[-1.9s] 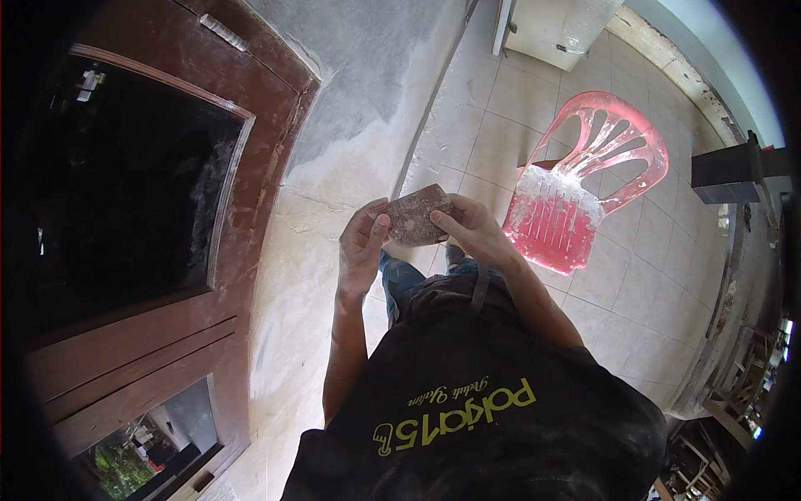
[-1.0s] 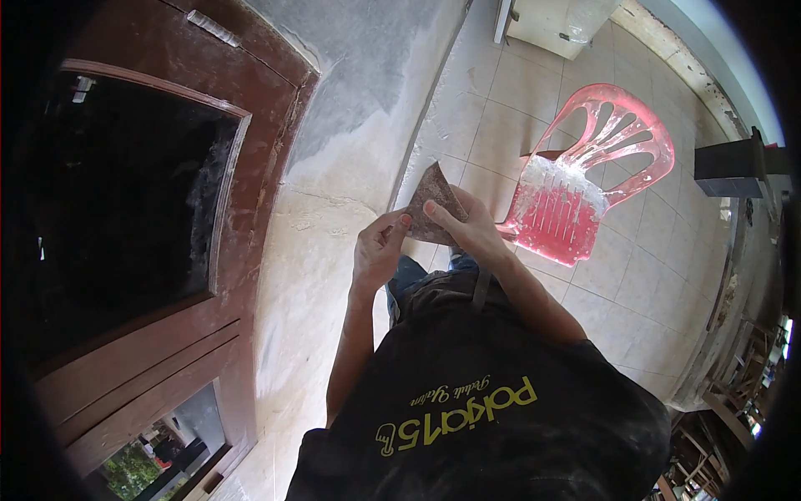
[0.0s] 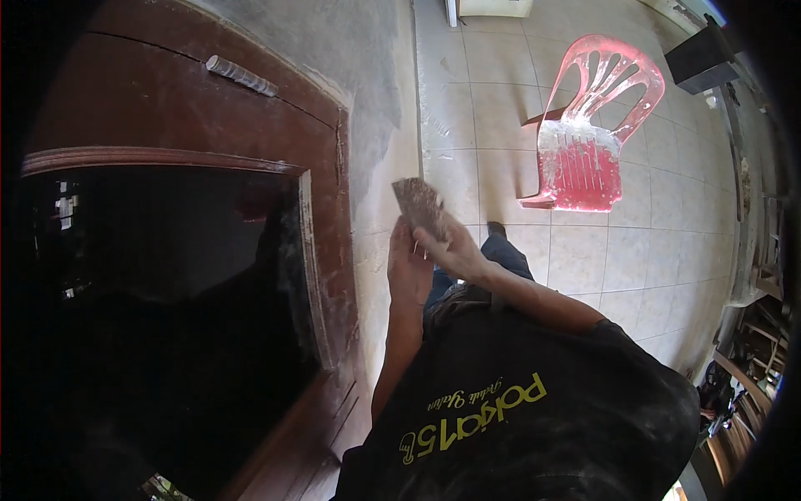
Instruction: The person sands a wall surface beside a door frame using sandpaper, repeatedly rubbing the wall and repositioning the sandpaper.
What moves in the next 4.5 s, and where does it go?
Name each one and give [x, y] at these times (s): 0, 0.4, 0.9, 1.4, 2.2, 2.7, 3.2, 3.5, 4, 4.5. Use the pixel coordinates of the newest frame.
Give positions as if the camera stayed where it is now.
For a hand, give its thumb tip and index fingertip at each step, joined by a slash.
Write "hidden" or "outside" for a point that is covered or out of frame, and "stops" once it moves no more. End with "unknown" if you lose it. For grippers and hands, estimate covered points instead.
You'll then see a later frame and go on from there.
worn brown sandpaper sheet: [421, 208] [435, 187] [423, 201] [408, 191] [409, 180] [410, 196] [412, 190] [413, 175] stops
left hand: [404, 229]/[410, 211] [422, 212]/[394, 190] [360, 243]/[350, 227] [345, 248]/[341, 233] [342, 247]/[336, 236] [334, 252]/[333, 235] stops
right hand: [419, 235]/[415, 206] [426, 192]/[419, 187] [406, 201]/[401, 170] [381, 198]/[381, 169] [380, 188]/[384, 163] [380, 210]/[376, 183] [387, 191]/[387, 167] [386, 191]/[385, 166] [383, 189]/[386, 169] [383, 196]/[383, 173]

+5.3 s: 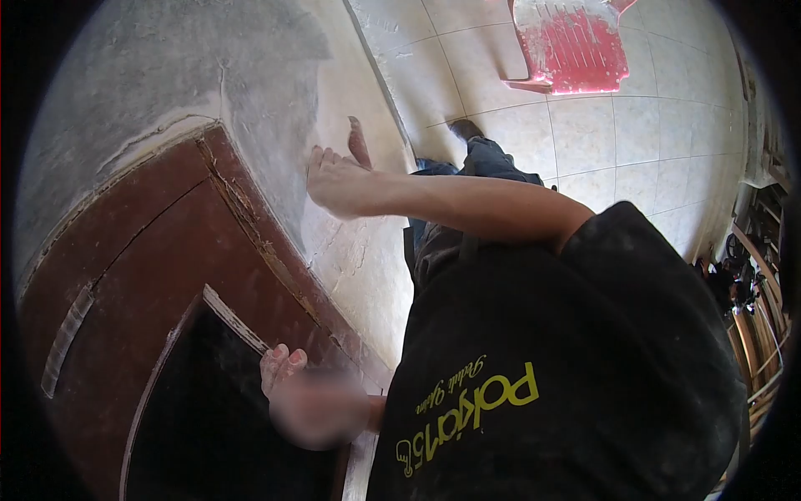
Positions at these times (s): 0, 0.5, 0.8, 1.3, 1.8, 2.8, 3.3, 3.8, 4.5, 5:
worn brown sandpaper sheet: [355, 145] [356, 146] [358, 139] [362, 129] [358, 122] [364, 141] [350, 131] [350, 135] [360, 143] [361, 136]
right hand: [334, 182]/[326, 154] [337, 184]/[325, 151] [331, 182]/[320, 148] [330, 170]/[326, 147] [331, 169]/[324, 138] [329, 174]/[320, 137] [330, 171]/[317, 139] [324, 171]/[317, 137] [327, 171]/[322, 142] [329, 169]/[325, 142]

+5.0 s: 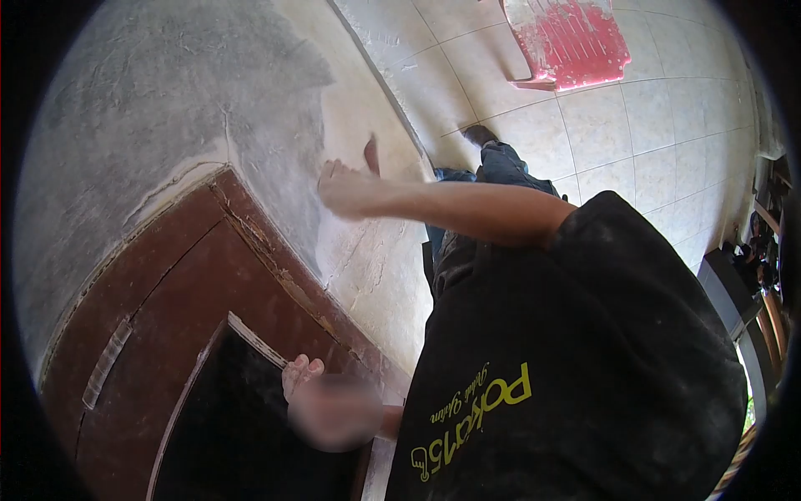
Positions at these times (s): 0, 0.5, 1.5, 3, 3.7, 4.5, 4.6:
worn brown sandpaper sheet: [367, 159] [368, 155] [361, 169] [356, 188] [358, 197] [372, 185] [371, 196]
right hand: [339, 194]/[334, 169] [336, 190]/[330, 157] [344, 207]/[329, 178] [339, 220]/[318, 191] [318, 241]/[316, 206] [321, 188]/[321, 169] [319, 201]/[319, 181]

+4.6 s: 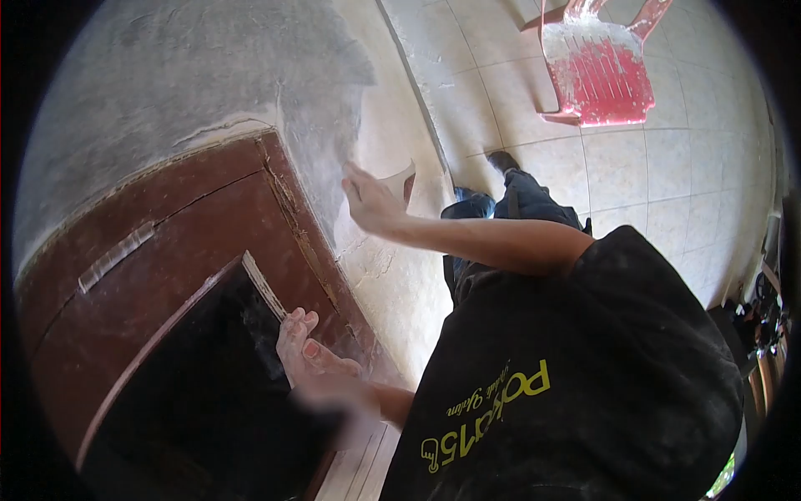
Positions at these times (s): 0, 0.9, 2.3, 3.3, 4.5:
worn brown sandpaper sheet: [394, 187] [393, 191] [397, 191] [402, 168] [387, 161]
right hand: [347, 181]/[349, 165] [345, 184]/[351, 173] [354, 186]/[357, 170] [375, 162]/[377, 151] [394, 132]/[379, 144]

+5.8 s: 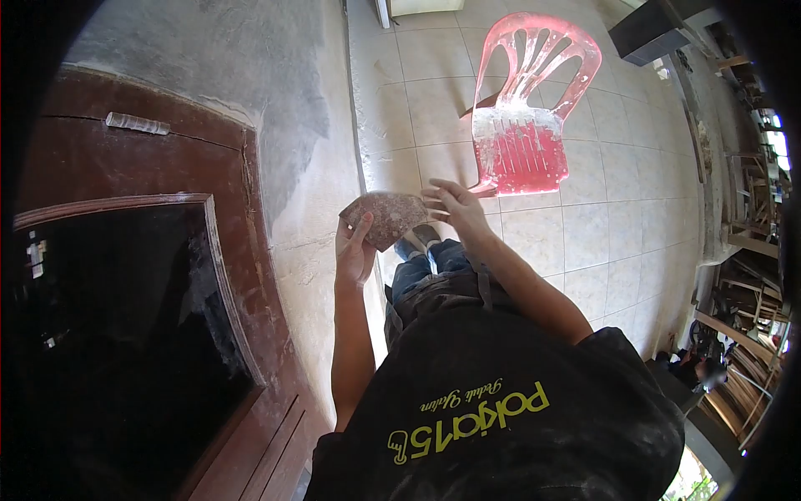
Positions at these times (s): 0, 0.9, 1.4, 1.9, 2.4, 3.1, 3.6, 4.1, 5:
worn brown sandpaper sheet: [383, 218] [357, 221] [366, 214] [359, 214] [352, 213] [352, 215] [325, 212] [327, 189] [364, 228]
left hand: [370, 215]/[364, 201] [331, 223]/[348, 208] [358, 231]/[353, 219] [337, 221]/[344, 214] [354, 247]/[346, 248] [346, 245]/[340, 236] [335, 275]/[336, 271] [336, 272]/[338, 269] [352, 247]/[341, 244]
right hand: [440, 190]/[431, 184] [375, 216]/[372, 217] [378, 196]/[372, 194] [380, 228]/[381, 215] [353, 210]/[351, 202] [336, 219]/[330, 201] [302, 228]/[306, 196] [305, 207]/[306, 178] [362, 208]/[354, 212]

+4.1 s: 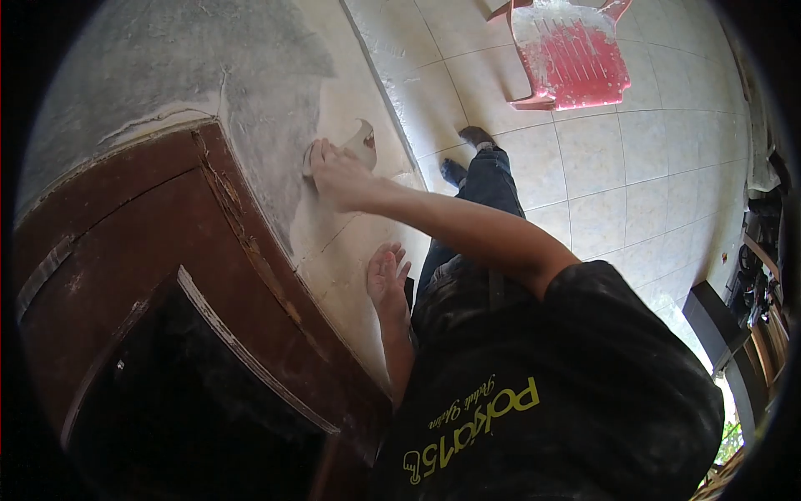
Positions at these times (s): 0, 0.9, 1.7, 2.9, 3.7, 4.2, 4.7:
worn brown sandpaper sheet: [350, 150] [414, 195] [356, 173] [358, 175] [356, 139] [344, 144] [360, 130]
left hand: [388, 255]/[389, 245] [403, 223]/[387, 216] [393, 251]/[389, 241] [388, 248]/[382, 236] [393, 246]/[387, 238] [393, 244]/[393, 239] [397, 239]/[400, 233]
right hand: [327, 182]/[318, 143] [408, 174]/[396, 177] [329, 202]/[315, 167] [332, 214]/[317, 171] [324, 162]/[323, 126] [325, 176]/[323, 143] [345, 150]/[333, 132]

